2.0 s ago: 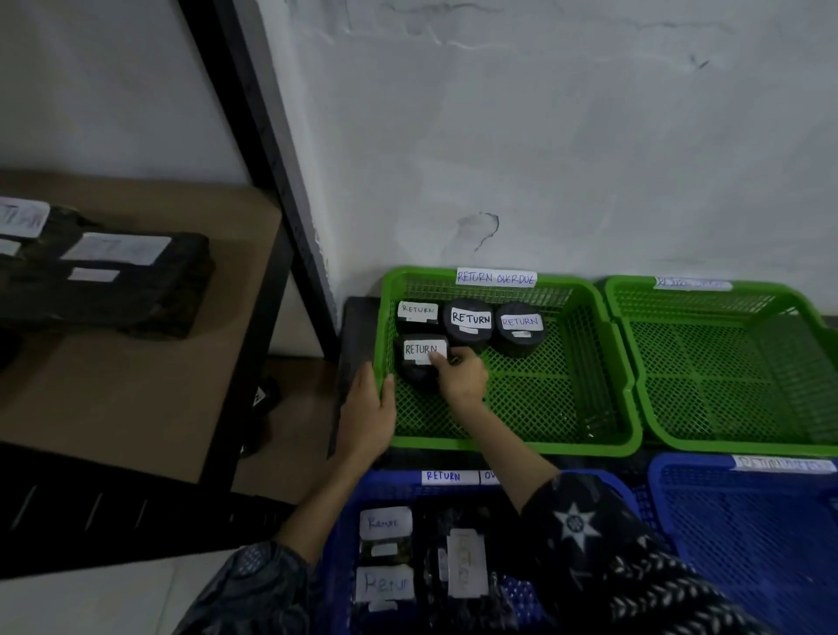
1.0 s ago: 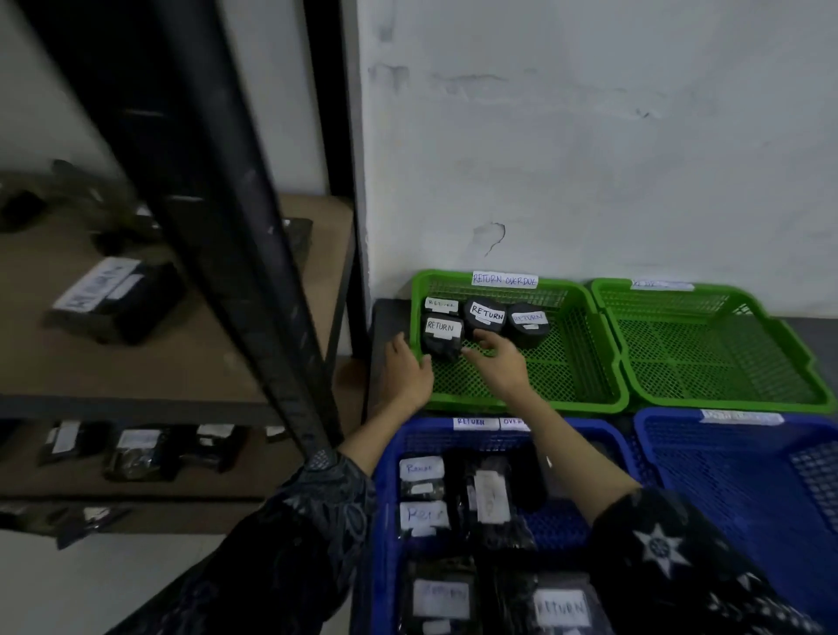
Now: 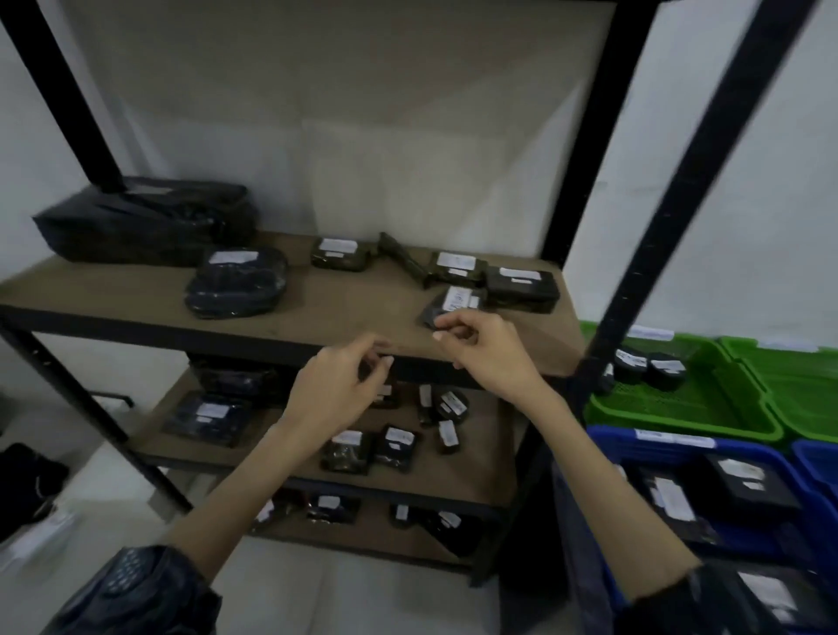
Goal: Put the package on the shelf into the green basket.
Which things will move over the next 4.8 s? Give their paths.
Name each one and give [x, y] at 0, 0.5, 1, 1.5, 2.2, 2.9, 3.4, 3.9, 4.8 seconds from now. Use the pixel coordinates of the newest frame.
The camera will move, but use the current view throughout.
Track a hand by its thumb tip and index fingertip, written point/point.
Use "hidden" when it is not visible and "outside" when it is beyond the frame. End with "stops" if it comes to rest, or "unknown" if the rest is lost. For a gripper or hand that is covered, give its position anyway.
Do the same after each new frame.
small olive plastic-wrapped package: [342, 254] [342, 254] [344, 255] [339, 257] [446, 416] [677, 393] [700, 410] [702, 410] [699, 398]
left hand: [390, 357]/[393, 345] [336, 256]/[336, 243] [337, 263]/[327, 245] [323, 246]/[323, 252] [418, 399]/[421, 395] [670, 370]/[651, 376] [704, 386]/[687, 394] [702, 399]/[679, 389] [713, 421]/[682, 395]
right hand: [435, 333]/[433, 321] [337, 320]/[354, 318] [341, 340]/[355, 323] [342, 342]/[357, 326] [548, 423]/[546, 410] [777, 433]/[768, 429] [747, 407]/[752, 389] [748, 411]/[753, 388] [748, 416]/[754, 390]

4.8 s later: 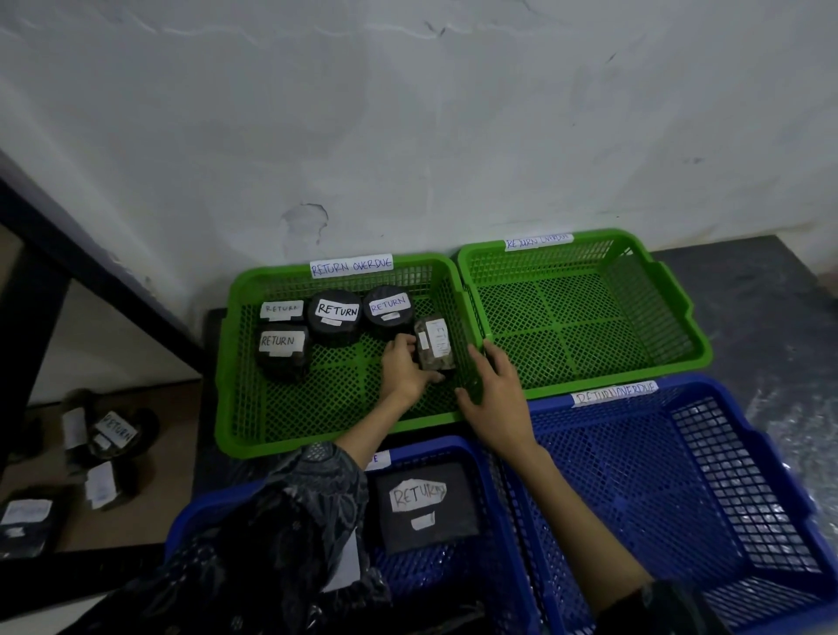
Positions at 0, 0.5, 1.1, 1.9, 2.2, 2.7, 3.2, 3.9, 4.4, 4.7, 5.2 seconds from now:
small olive plastic-wrapped package: [435, 344] [433, 335] [429, 321] stops
small black box package: outside outside outside outside outside outside outside outside outside outside [213, 615]
left hand: [443, 378]/[415, 345] [436, 361]/[417, 325] [431, 343]/[414, 314] [369, 392]/[377, 365] [267, 633]/[270, 564] unknown
right hand: [458, 385]/[472, 340] [450, 381]/[472, 344] [447, 376]/[471, 349] [424, 396]/[439, 370] [350, 593]/[363, 546] unknown

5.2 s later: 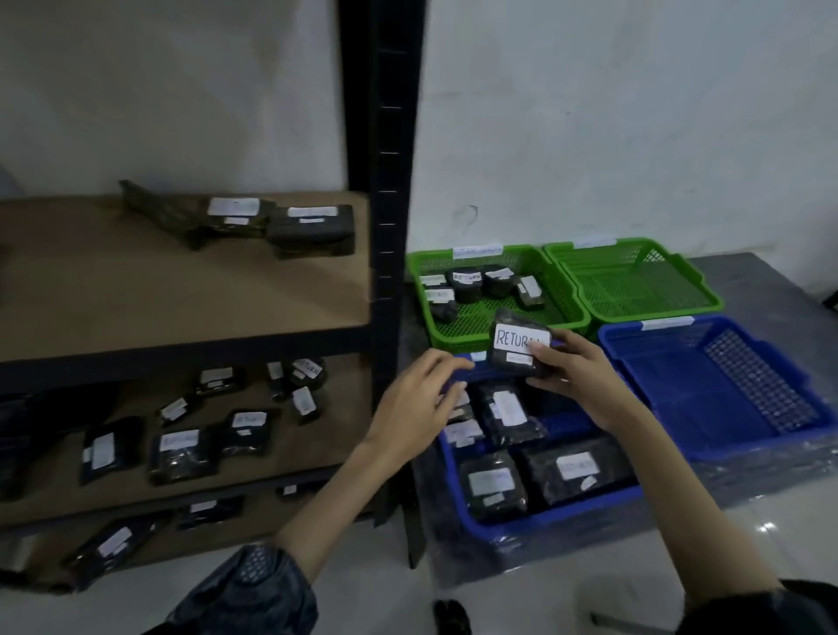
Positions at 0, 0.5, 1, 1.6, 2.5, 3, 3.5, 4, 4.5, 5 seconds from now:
small black box package: [520, 344] [516, 308] [479, 307] stops
long thin olive package: [162, 213] [162, 213] [162, 213] [162, 213] [162, 213] [162, 213] [158, 210] [137, 253] [139, 285] [149, 302]
left hand: [462, 381]/[469, 366] [454, 316]/[435, 301] [433, 309]/[432, 322] [432, 309]/[428, 321] [417, 410]/[424, 396] [99, 442]/[118, 414] [189, 200]/[172, 195] [129, 268]/[104, 251] [76, 291]/[95, 280] [112, 325]/[103, 303]
right hand: [528, 346]/[531, 337] [517, 297]/[526, 309] [473, 308]/[487, 309] [470, 312]/[485, 310] [446, 390]/[449, 392] [171, 367]/[184, 336] [169, 326]/[200, 306] [170, 335]/[202, 304] [173, 337]/[205, 306] [183, 347]/[205, 307]

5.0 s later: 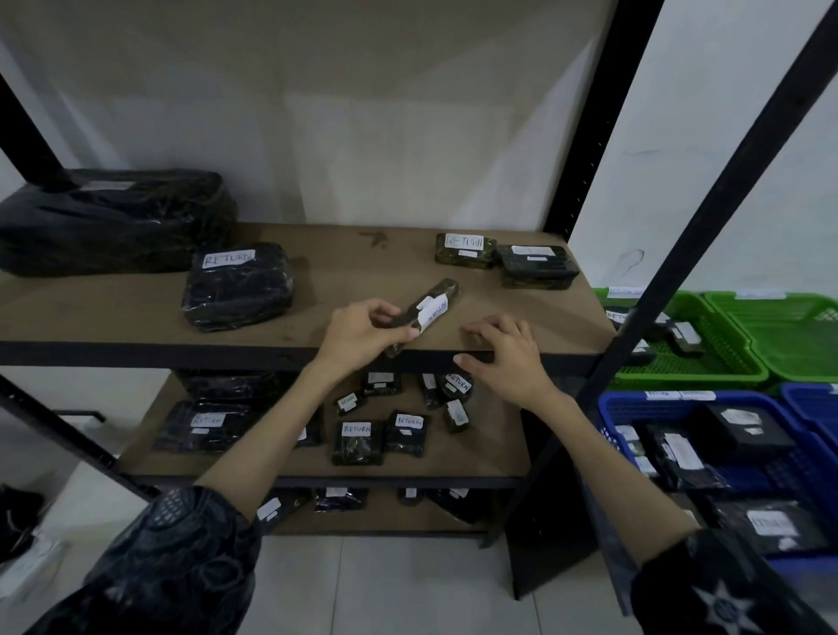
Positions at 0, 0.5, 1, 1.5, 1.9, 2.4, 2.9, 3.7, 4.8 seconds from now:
long thin olive package: [423, 314] [412, 315] [432, 336] [661, 396] [797, 354] [640, 372] [626, 379] [632, 375] [632, 375]
left hand: [416, 330]/[400, 312] [369, 354]/[368, 337] [354, 362]/[349, 338] [576, 407]/[576, 394] [689, 370]/[682, 358] [597, 361]/[583, 344] [598, 361]/[583, 344] [665, 370]/[665, 347] [467, 241]/[439, 249]
right hand: [457, 353]/[464, 323] [399, 313]/[416, 336] [453, 351]/[456, 332] [717, 405]/[700, 384] [829, 361]/[815, 354] [662, 371]/[650, 364] [654, 377]/[642, 377] [704, 332]/[695, 328] [482, 309]/[481, 302]

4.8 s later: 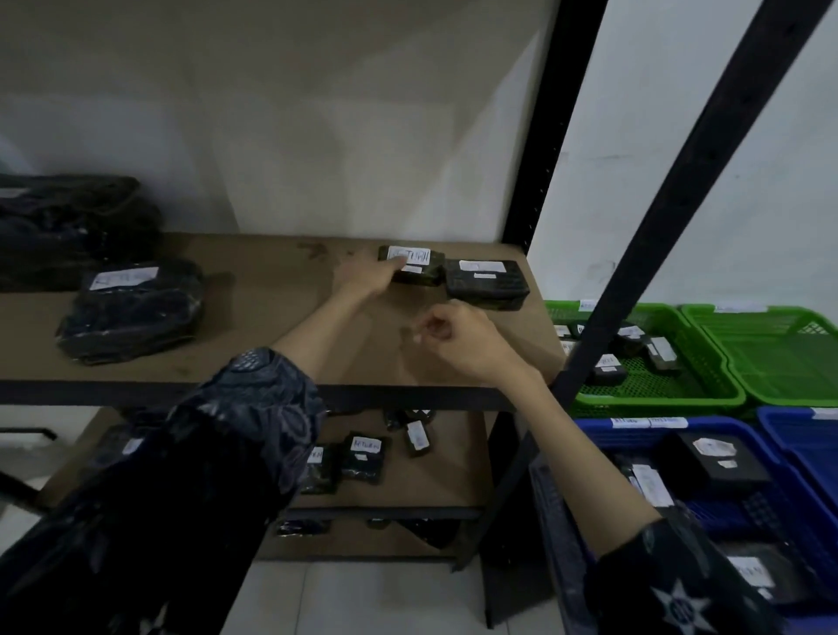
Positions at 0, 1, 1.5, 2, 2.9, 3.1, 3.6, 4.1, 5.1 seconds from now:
flat olive plastic-wrapped package: [411, 264] [316, 344] [440, 503] [666, 397] stops
left hand: [408, 255]/[383, 263] [292, 335]/[294, 333] [413, 487]/[405, 465] [646, 383]/[636, 377] [664, 387]/[649, 386] [658, 395]/[643, 388] [658, 371]/[646, 370] [661, 439]/[661, 431] [381, 367]/[382, 359]
right hand: [414, 335]/[416, 326] [429, 390]/[425, 357] [576, 490]/[567, 456] [752, 420]/[741, 407] [720, 384]/[720, 366] [720, 383]/[719, 366] [703, 380]/[696, 369] [677, 409]/[667, 403] [487, 271]/[532, 291]

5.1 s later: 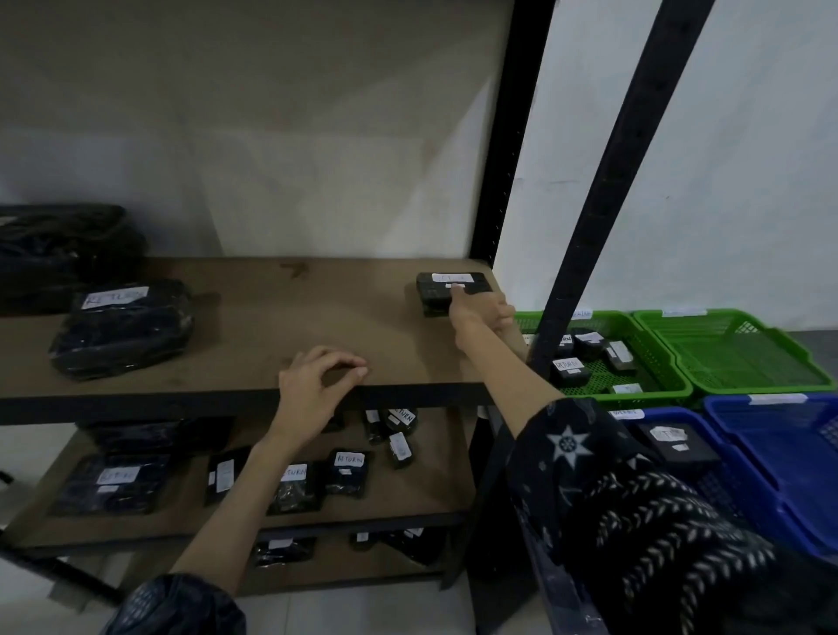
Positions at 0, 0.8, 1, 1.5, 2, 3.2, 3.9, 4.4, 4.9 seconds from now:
flat black box package: [454, 292] [427, 332] [432, 352] [703, 430] [668, 358] [613, 358] [602, 366] [603, 366] [613, 361]
left hand: [364, 369]/[365, 362] [352, 390]/[351, 375] [358, 408]/[352, 381] [598, 467]/[598, 448] [583, 381]/[578, 370] [580, 390]/[567, 361] [584, 382]/[566, 360] [584, 382]/[565, 362] [565, 360]/[556, 345]
right hand: [457, 282]/[498, 298] [420, 348]/[457, 320] [430, 363]/[459, 339] [719, 432]/[715, 424] [674, 348]/[678, 349] [614, 354]/[619, 351] [600, 372]/[602, 358] [598, 375]/[602, 363] [639, 340]/[633, 340]

